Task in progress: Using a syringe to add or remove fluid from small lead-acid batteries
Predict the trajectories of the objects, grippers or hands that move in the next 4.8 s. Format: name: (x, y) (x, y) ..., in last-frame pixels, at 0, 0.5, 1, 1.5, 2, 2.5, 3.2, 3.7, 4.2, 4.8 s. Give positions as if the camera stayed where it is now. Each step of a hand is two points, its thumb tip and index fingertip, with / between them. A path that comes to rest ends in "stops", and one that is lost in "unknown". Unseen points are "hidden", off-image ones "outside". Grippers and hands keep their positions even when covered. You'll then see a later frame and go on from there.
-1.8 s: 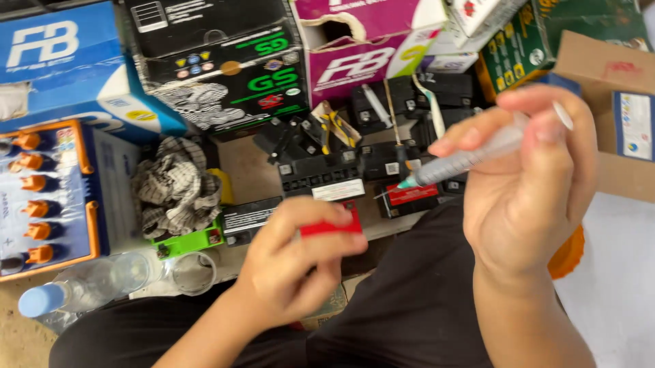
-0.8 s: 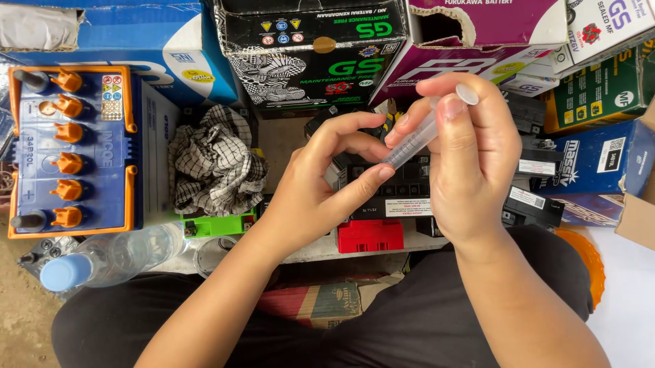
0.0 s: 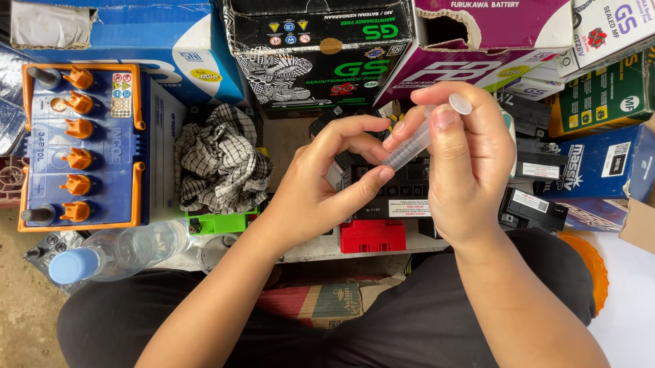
clear plastic syringe with green needle hub: (418, 139) (398, 141) (381, 150) (395, 163) (383, 169) (386, 166) stops
left hand: (387, 173)/(386, 126) (378, 178)/(370, 114) (369, 183)/(361, 100) (376, 189)/(373, 106) (370, 192)/(380, 114) (370, 182)/(384, 120) (371, 187)/(389, 166) stops
right hand: (442, 110)/(419, 100) (410, 118)/(389, 98) (387, 135)/(360, 104) (408, 156)/(387, 126) (388, 164)/(368, 137) (391, 161)/(374, 142) (391, 160)/(376, 143) (393, 163)/(376, 143) (399, 158)/(378, 142) (393, 158)/(375, 140)

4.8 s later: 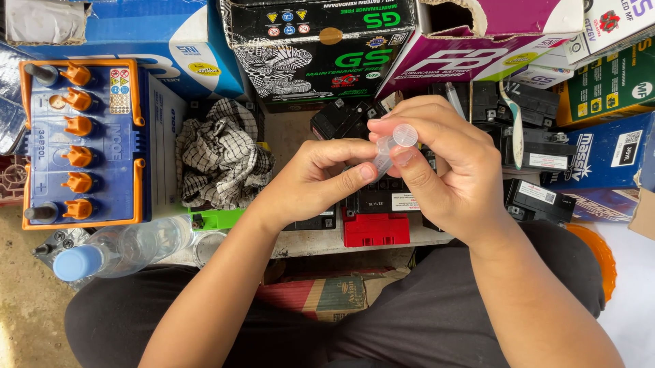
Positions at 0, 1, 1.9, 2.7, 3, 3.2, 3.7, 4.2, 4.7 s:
clear plastic syringe with green needle hub: (389, 151) (391, 144) (407, 150) (407, 150) (400, 147) (401, 148) (395, 147) (399, 152) (408, 166)
left hand: (372, 174)/(393, 155) (375, 168)/(397, 162) (383, 172)/(409, 156) (380, 173)/(405, 157) (377, 170)/(398, 149) (380, 170)/(403, 151) (375, 168)/(402, 150) (375, 173)/(398, 166) (383, 181)/(409, 154)
right hand: (396, 147)/(377, 129) (400, 128)/(384, 109) (419, 139)/(407, 121) (417, 136)/(408, 124) (390, 167)/(409, 109) (396, 158)/(415, 106) (399, 150)/(401, 111) (409, 150)/(398, 123) (420, 160)/(416, 147)

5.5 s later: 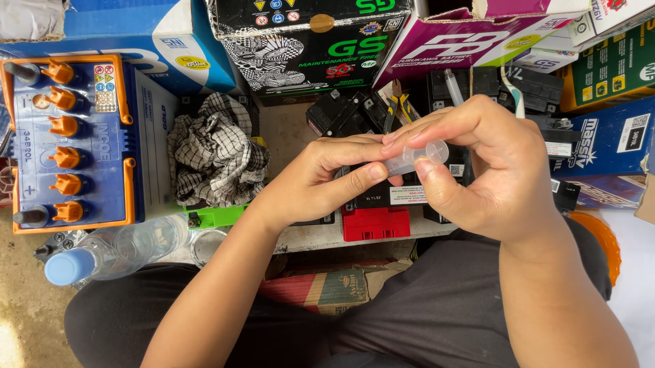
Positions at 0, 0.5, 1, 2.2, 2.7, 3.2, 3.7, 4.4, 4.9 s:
clear plastic syringe with green needle hub: (410, 159) (406, 152) (393, 146) (392, 139) (391, 133) (391, 131) (392, 130) stops
left hand: (381, 173)/(408, 148) (376, 169)/(401, 145) (371, 167)/(393, 149) (375, 163)/(395, 156) (374, 160)/(397, 150) stops
right hand: (415, 155)/(416, 143) (414, 147)/(409, 130) (400, 142)/(395, 122) (407, 128)/(384, 117) (404, 116)/(385, 103) (406, 111)/(386, 99) (406, 113)/(388, 98) (412, 112)/(392, 98) (414, 115)/(393, 101)

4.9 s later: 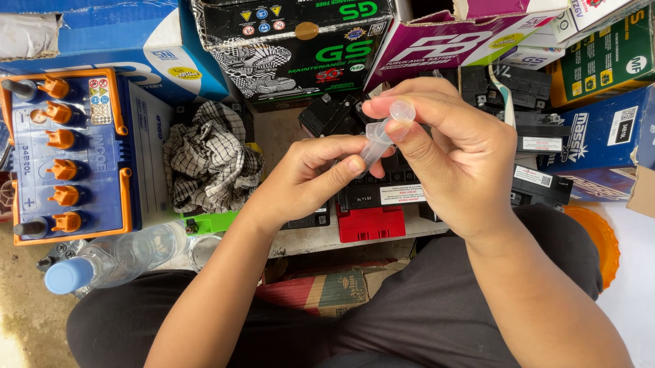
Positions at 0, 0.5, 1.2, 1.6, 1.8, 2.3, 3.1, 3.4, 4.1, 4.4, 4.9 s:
clear plastic syringe with green needle hub: (381, 137) (382, 135) (402, 147) (631, 217) outside outside outside outside (423, 121) (397, 131) (369, 143)
left hand: (361, 165)/(385, 152) (361, 165)/(385, 153) (365, 178)/(381, 147) (366, 180)/(377, 150) (406, 233)/(412, 208) (475, 287)/(462, 266) (549, 318)/(552, 306) (466, 291)/(477, 279) (351, 226)/(332, 157) (347, 223)/(330, 157) (344, 224)/(328, 156)
right hand: (394, 121)/(374, 107) (401, 119)/(380, 110) (384, 150)/(364, 125) (598, 208)/(563, 167) (654, 315)/(620, 236) outside outside outside (465, 97)/(445, 41) (432, 111)/(415, 66) (392, 131)/(377, 79)

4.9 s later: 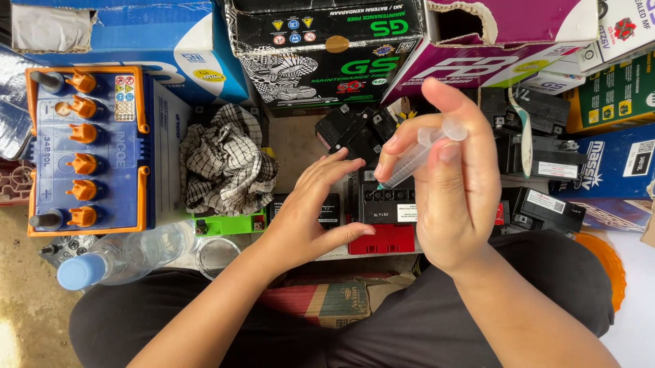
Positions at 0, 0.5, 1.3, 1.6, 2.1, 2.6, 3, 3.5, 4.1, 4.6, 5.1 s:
clear plastic syringe with green needle hub: (419, 155) (421, 154) (435, 155) (435, 153) (435, 156) (436, 156) (436, 155) (439, 151) (442, 148) (446, 154) outside
right hand: (449, 145)/(431, 90) (451, 143)/(448, 78) (478, 145)/(463, 88) (480, 140)/(443, 118) (480, 141)/(440, 133) (478, 146)/(438, 136) (479, 146)/(434, 136) (489, 134)/(440, 132) (493, 131)/(445, 128) (493, 136)/(443, 137) outside

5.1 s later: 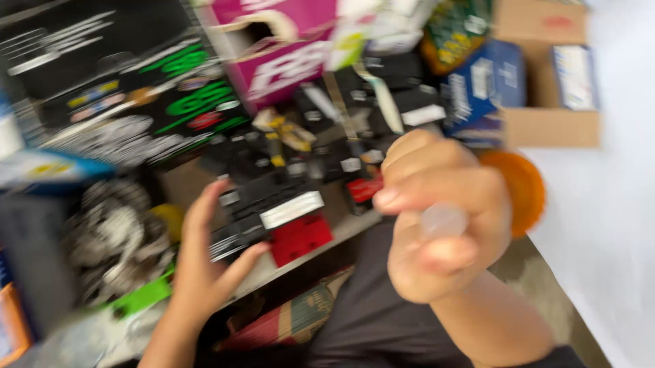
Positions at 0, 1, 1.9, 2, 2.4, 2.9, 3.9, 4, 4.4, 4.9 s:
clear plastic syringe with green needle hub: (440, 219) (585, 229) (213, 162) (210, 164) (202, 181) (186, 195) (188, 201) (187, 203) (190, 202) (192, 207)
left hand: (265, 248)/(218, 185) (287, 251)/(241, 219) (276, 242)/(201, 182) (273, 241)/(200, 183) (271, 240)/(199, 183) (268, 242)/(196, 186) (267, 240)/(202, 182) stops
right hand: (462, 247)/(398, 196) (577, 243)/(584, 219) (223, 138)/(204, 109) (221, 144)/(202, 119) (212, 169)/(199, 137) (196, 184)/(180, 159) (193, 202)/(181, 175) (193, 203)/(179, 178) (196, 202)/(187, 181) (198, 206)/(190, 188)

